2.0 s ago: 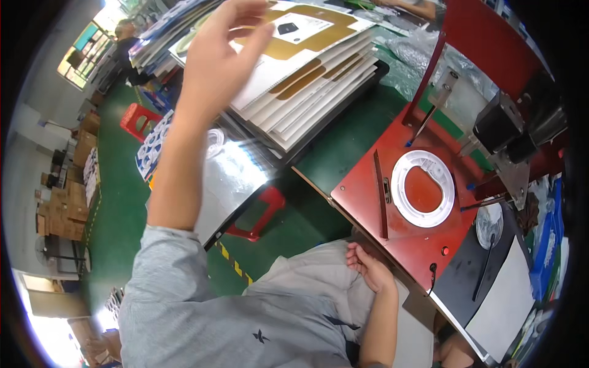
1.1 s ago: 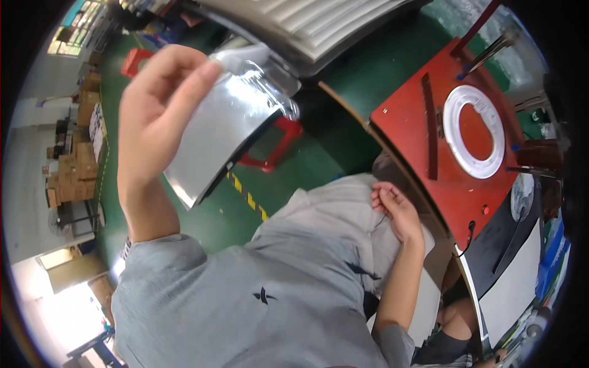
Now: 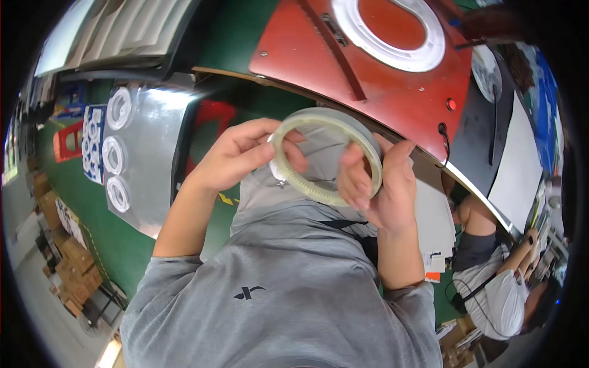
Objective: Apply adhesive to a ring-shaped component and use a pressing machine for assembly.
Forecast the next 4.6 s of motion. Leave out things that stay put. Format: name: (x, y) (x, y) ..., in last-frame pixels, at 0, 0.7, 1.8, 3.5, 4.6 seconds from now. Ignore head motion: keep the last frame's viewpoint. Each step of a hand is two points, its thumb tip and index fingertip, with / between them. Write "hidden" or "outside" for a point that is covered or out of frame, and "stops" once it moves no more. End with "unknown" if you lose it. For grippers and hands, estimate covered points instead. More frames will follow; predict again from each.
translucent toothed ring with metal clasp: (326, 156) (328, 169) (391, 162) (393, 227) (366, 185)
black adhesive brush: (494, 127) (494, 127) (493, 120) (439, 152) (498, 118)
left hand: (273, 145)/(299, 141) (269, 148)/(299, 133) (342, 171)/(349, 142) (329, 159)/(356, 127) (292, 141)/(326, 113)
right hand: (408, 135)/(341, 158) (388, 157)/(355, 169) (492, 137)/(497, 136) (470, 189)/(478, 167) (495, 136)/(497, 129)

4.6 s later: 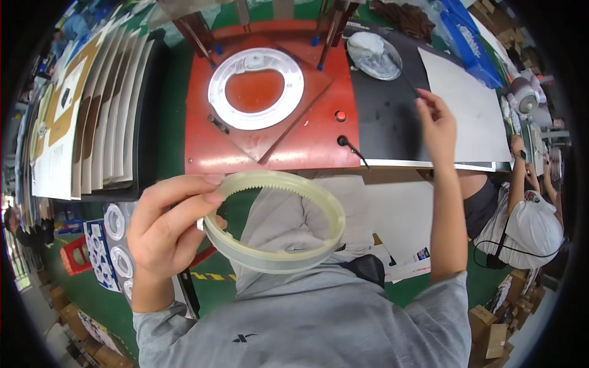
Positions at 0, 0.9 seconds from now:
translucent toothed ring with metal clasp: (273, 221) (261, 92)
black adhesive brush: (410, 85) (387, 92)
left hand: (217, 214)/(212, 192) (233, 96)/(215, 95)
right hand: (417, 102)/(417, 94) (250, 133)/(249, 108)

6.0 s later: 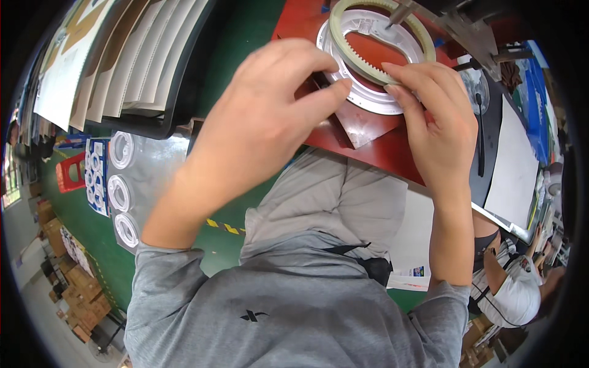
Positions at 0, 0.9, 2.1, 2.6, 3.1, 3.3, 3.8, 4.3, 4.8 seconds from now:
translucent toothed ring with metal clasp: (382, 43) (381, 60) (371, 59) (384, 59) (368, 52) (384, 66) (494, 211) (524, 198) (521, 229)
white plastic ring housing: (368, 63) (368, 63) (368, 63) (368, 63) (367, 54) (387, 70) (481, 200) (523, 198) (521, 230)
left hand: (319, 103)/(341, 86) (320, 88)/(325, 63) (336, 47)/(344, 33) (338, 41)/(325, 19) (318, 26)/(307, 20) (316, 42)/(317, 34) (411, 194)/(402, 154) (324, 194)/(325, 189) (155, 176)/(142, 173)
right hand: (396, 88)/(395, 70) (373, 102)/(371, 83) (382, 57)/(405, 28) unknown

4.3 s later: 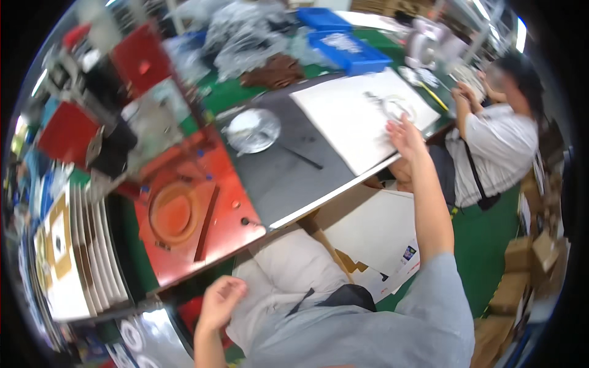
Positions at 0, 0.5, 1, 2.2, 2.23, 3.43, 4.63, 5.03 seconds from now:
translucent toothed ring with metal clasp: (397, 109) (344, 164) hidden hidden hidden hidden hidden hidden
translucent toothed ring with metal clasp: hidden hidden (39, 253) (39, 253) (39, 253) (70, 251) (227, 271) (223, 256)
white plastic ring housing: (397, 110) (346, 163) hidden hidden hidden hidden hidden hidden
white plastic ring housing: (144, 366) (144, 366) (151, 367) (171, 212) stops
left hand: (243, 288)/(242, 285) (163, 345)/(153, 347) (163, 363)/(154, 365) (196, 263)/(188, 246) (182, 267)/(173, 252) (61, 266)/(57, 265) (215, 300)/(203, 280) (205, 287)/(195, 269)
right hand: (403, 113)/(393, 120) (252, 304)/(259, 307) (235, 271)/(240, 278) (237, 266)/(241, 272) (237, 267)/(241, 272) (236, 263)/(238, 268) (224, 281)/(222, 258) (297, 142)/(303, 133)

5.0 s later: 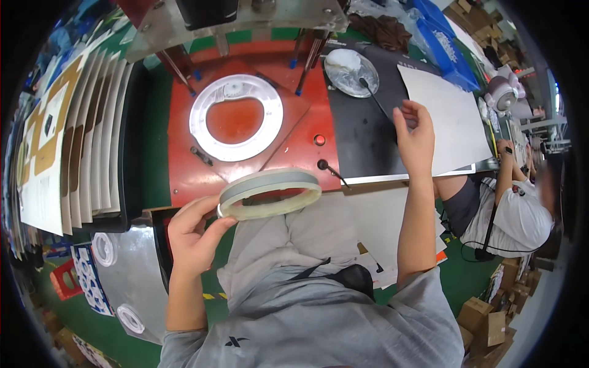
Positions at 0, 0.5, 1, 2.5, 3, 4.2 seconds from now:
translucent toothed ring with metal clasp: (270, 194) (265, 194) (268, 241) (292, 270) (259, 241) (221, 103)
black adhesive brush: (379, 106) (369, 68) (393, 94) (357, 270) (377, 98) (363, 113)
left hand: (234, 224)/(228, 199) (229, 219)/(224, 195) (208, 232)/(215, 209) (260, 270)/(274, 263) (195, 235)/(197, 215) (209, 147)/(205, 135)
right hand: (392, 111)/(398, 105) (382, 82)/(384, 81) (411, 110)/(404, 108) (409, 241)/(391, 223) (392, 114)/(390, 108) (265, 133)/(258, 118)

